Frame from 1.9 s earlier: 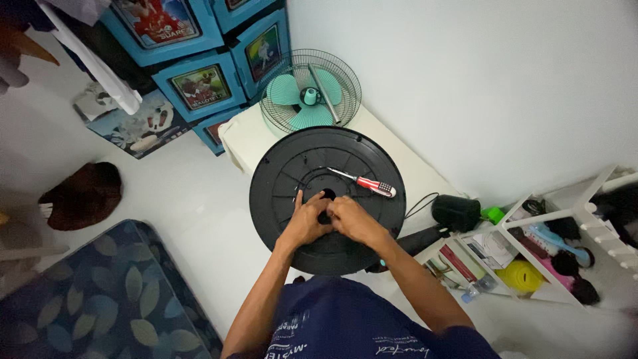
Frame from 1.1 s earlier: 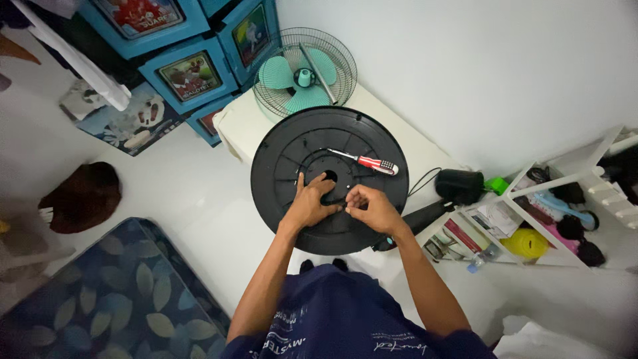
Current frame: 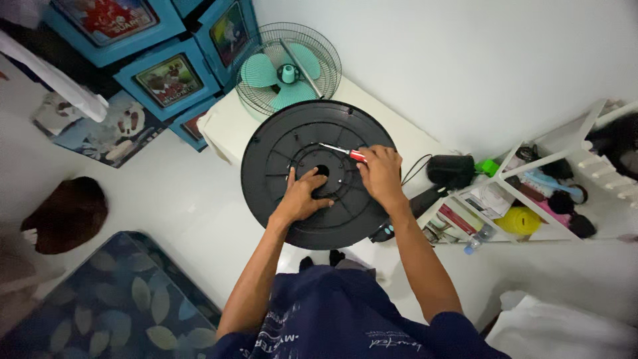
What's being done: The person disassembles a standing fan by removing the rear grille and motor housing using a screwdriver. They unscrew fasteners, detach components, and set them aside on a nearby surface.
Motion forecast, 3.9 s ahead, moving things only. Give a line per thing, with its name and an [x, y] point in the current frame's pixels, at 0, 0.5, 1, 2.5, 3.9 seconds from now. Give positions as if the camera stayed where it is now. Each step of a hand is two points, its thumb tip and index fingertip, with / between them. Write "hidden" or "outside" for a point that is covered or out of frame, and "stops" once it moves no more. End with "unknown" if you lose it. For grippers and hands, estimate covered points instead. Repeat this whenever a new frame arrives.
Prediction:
red and white screwdriver: [355, 155] [356, 159] [353, 161] [363, 165] [355, 172]
left hand: [330, 206]/[325, 179] [330, 209]/[327, 181] [318, 208]/[310, 187] [289, 199]/[292, 191] [292, 199]/[293, 192]

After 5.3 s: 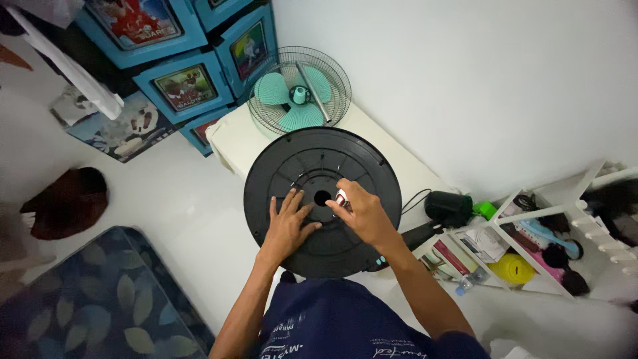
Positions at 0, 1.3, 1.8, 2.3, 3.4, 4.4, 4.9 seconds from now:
left hand: [318, 226]/[311, 204] [334, 235]/[332, 209] [333, 233]/[333, 210] [331, 234]/[330, 212] [333, 234]/[331, 211] stops
right hand: [328, 204]/[338, 185] [324, 203]/[330, 186] [329, 209]/[329, 197] [337, 209]/[328, 192] [342, 208]/[334, 199] [336, 210]/[335, 198] [333, 211]/[332, 196]

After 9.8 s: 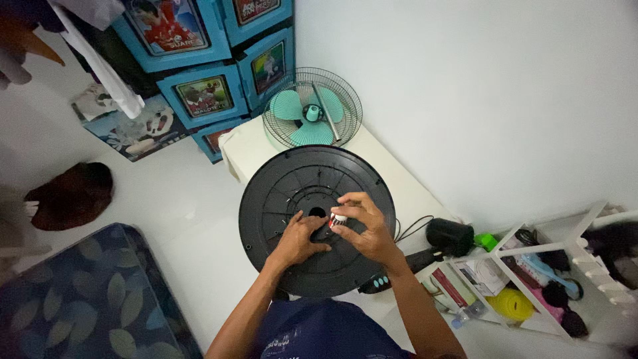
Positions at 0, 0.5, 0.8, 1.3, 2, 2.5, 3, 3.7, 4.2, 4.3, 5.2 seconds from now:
right hand: [333, 230]/[333, 211] [340, 220]/[336, 209] [337, 221]/[337, 207] [335, 226]/[335, 213] [335, 225]/[335, 212] [334, 226]/[336, 210] [341, 219]/[335, 208] [341, 220]/[335, 205] [334, 221]/[337, 203] [333, 220]/[336, 203] [342, 218]/[340, 198]

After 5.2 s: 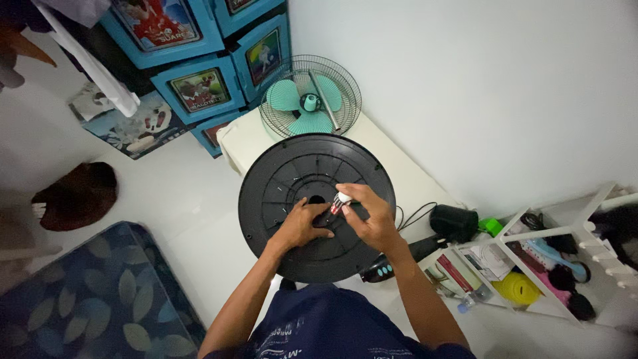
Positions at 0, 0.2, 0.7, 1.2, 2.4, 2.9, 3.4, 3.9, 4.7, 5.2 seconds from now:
red and white screwdriver: [338, 203] [340, 203] [339, 201] [342, 201] [361, 178] [354, 183] stops
small silver screw: hidden hidden hidden hidden [330, 220] [330, 220] [330, 220] [330, 219] [331, 217] [336, 206]
right hand: [344, 208]/[341, 189] [335, 211]/[337, 191] [334, 206]/[332, 187] [341, 205]/[338, 182] [367, 187]/[381, 185] [359, 197]/[365, 185] [355, 198]/[359, 186] [330, 229]/[332, 219] [336, 220]/[333, 219] [337, 209]/[339, 205]

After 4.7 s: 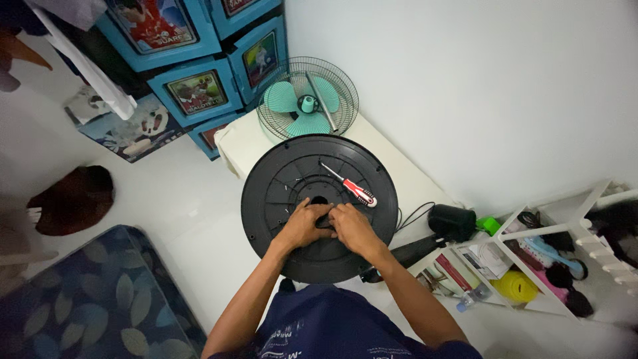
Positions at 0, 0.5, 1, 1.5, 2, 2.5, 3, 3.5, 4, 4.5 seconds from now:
red and white screwdriver: [351, 185] [351, 185] [351, 185] [351, 185] [346, 184] [350, 181] [410, 201] [387, 225] [387, 218] [402, 211]
round black fan base: [319, 207] [316, 207] [316, 205] [315, 206] [315, 205] [313, 206] [299, 206] [282, 215] [281, 220] [299, 216]
small silver screw: [330, 218] [335, 207] [329, 230] [325, 238] stops
left hand: [334, 236]/[331, 206] [330, 231]/[330, 204] [325, 229]/[328, 203] [327, 228]/[327, 202] [326, 229]/[327, 203] [326, 229]/[327, 203] [315, 228]/[316, 204] [298, 242]/[301, 215] [299, 248]/[299, 222] [313, 241]/[314, 214]
right hand: [334, 221]/[332, 220] [336, 209]/[337, 206] [331, 233]/[332, 230] [339, 217]/[336, 209] [352, 195]/[355, 183] [356, 196]/[361, 183] [403, 215]/[412, 210] [376, 226]/[382, 230] [376, 225]/[384, 226] [394, 220]/[387, 218]

